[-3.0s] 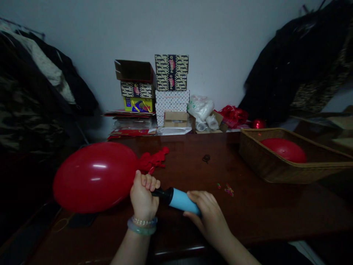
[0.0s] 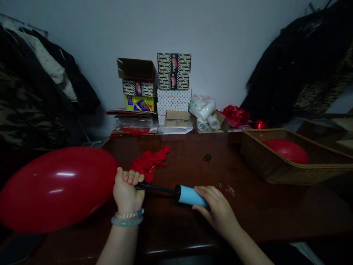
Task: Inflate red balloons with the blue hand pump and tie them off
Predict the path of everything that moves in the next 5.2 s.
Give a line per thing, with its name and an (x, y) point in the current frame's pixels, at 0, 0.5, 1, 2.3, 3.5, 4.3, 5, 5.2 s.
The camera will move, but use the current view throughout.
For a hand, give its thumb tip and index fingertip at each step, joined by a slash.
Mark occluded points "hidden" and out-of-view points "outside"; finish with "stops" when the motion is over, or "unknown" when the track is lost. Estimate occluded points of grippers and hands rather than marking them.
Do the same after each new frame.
inflated red balloon: (58, 189) (81, 179) (41, 188) (41, 213) (50, 199) (86, 182) (67, 189) (88, 177)
blue hand pump: (186, 194) (179, 201) (182, 196) (185, 198) (186, 197) (178, 202) (186, 197) (181, 202)
left hand: (125, 166)/(125, 181) (140, 171)/(143, 187) (119, 167)/(121, 184) (119, 169)/(119, 186) (126, 168)/(127, 184) (142, 171)/(144, 188) (129, 166)/(131, 182) (137, 171)/(140, 187)
right hand: (196, 206)/(196, 189) (187, 215)/(188, 197) (191, 208)/(191, 191) (194, 209)/(194, 193) (196, 210)/(196, 193) (185, 214)/(186, 192) (194, 208)/(193, 191) (189, 214)/(188, 195)

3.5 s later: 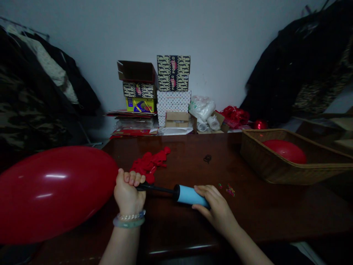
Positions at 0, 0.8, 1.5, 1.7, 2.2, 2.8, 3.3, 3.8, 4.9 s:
inflated red balloon: (54, 194) (88, 179) (70, 185) (90, 174) (78, 176) (82, 177) (83, 177) (61, 186) (59, 196)
blue hand pump: (185, 194) (177, 199) (184, 193) (179, 199) (178, 196) (182, 196) (176, 197) (185, 192) (184, 190)
left hand: (127, 166)/(127, 182) (141, 169)/(144, 185) (130, 164)/(131, 180) (137, 169)/(140, 185) (136, 167)/(137, 184) (134, 167)/(134, 183) (138, 168)/(140, 185) (123, 163)/(126, 180) (124, 164)/(126, 180)
right hand: (194, 207)/(194, 190) (184, 211)/(184, 189) (193, 205)/(191, 188) (187, 211)/(186, 193) (187, 208)/(186, 190) (190, 206)/(188, 189) (183, 208)/(183, 190) (194, 201)/(192, 185) (194, 200)/(192, 184)

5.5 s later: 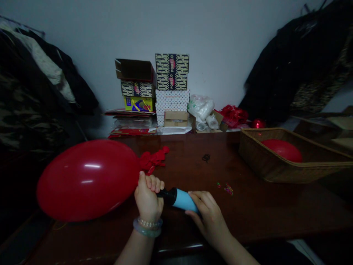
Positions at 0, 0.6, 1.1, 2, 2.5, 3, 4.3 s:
inflated red balloon: (88, 180) (63, 190) (92, 179) (72, 181) (87, 185) (60, 196) (76, 187)
blue hand pump: (181, 199) (191, 192) (182, 200) (187, 195) (178, 197) (185, 193) (187, 195)
left hand: (145, 170)/(149, 188) (128, 164)/(131, 181) (146, 170)/(149, 187) (128, 166)/(130, 182) (141, 168)/(143, 185) (127, 166)/(128, 182) (133, 167)/(135, 183)
right hand: (188, 210)/(187, 193) (200, 202)/(198, 186) (189, 211)/(189, 193) (195, 205)/(192, 189) (187, 210)/(186, 191) (195, 203)/(193, 187) (197, 205)/(194, 189)

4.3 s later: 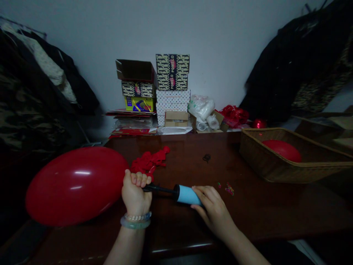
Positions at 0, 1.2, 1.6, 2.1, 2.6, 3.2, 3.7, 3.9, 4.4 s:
inflated red balloon: (77, 186) (91, 176) (84, 180) (64, 191) (87, 182) (63, 203) (91, 180) (89, 177) (67, 193)
blue hand pump: (185, 194) (179, 198) (177, 197) (184, 194) (179, 198) (188, 194) (178, 198) (177, 197) (187, 195)
left hand: (132, 167)/(134, 183) (137, 169)/(139, 185) (138, 168)/(140, 185) (128, 165)/(129, 181) (144, 170)/(147, 186) (128, 168)/(127, 182) (143, 170)/(144, 186) (140, 168)/(141, 184) (131, 168)/(130, 182)
right hand: (194, 205)/(192, 189) (188, 210)/(186, 192) (187, 209)/(185, 190) (194, 205)/(191, 188) (188, 210)/(185, 192) (198, 204)/(195, 187) (187, 209)/(185, 192) (186, 209)/(185, 191) (197, 204)/(194, 189)

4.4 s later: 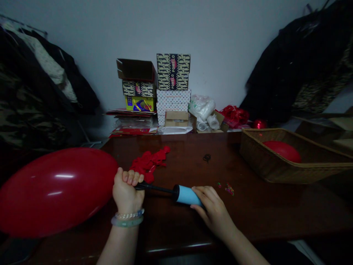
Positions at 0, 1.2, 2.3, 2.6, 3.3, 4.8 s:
inflated red balloon: (58, 192) (66, 183) (57, 191) (83, 178) (52, 197) (81, 178)
blue hand pump: (184, 195) (184, 193) (185, 192) (177, 198) (185, 192) (177, 197)
left hand: (127, 167)/(125, 181) (127, 166)/(126, 181) (127, 166)/(126, 180) (136, 169)/(137, 185) (122, 166)/(122, 181) (135, 168)/(138, 185)
right hand: (194, 204)/(191, 189) (193, 202)/(191, 187) (193, 202)/(192, 186) (185, 210)/(184, 191) (194, 204)/(193, 186) (185, 208)/(184, 191)

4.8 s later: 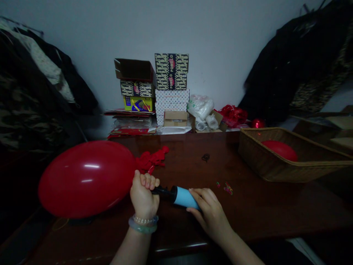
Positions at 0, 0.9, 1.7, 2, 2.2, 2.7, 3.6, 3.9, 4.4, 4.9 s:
inflated red balloon: (87, 180) (71, 188) (58, 186) (71, 195) (95, 175) (91, 173) (89, 183) (88, 171) (67, 189) (91, 179)
blue hand pump: (182, 197) (188, 194) (187, 194) (191, 194) (185, 197) (178, 198) (180, 200) (178, 198) (188, 195) (177, 199)
left hand: (140, 169)/(143, 185) (134, 167)/(134, 182) (132, 169)/(132, 184) (135, 170)/(135, 185) (141, 170)/(142, 186) (141, 169)/(141, 185) (145, 170)/(146, 187) (142, 169)/(143, 186) (132, 169)/(131, 184) (144, 170)/(145, 186)
right hand: (190, 208)/(188, 191) (196, 204)/(193, 187) (196, 204)/(193, 187) (200, 204)/(197, 189) (194, 208)/(192, 191) (187, 210)/(186, 191) (188, 212)/(186, 194) (186, 209)/(184, 191) (196, 204)/(194, 188) (184, 211)/(183, 193)

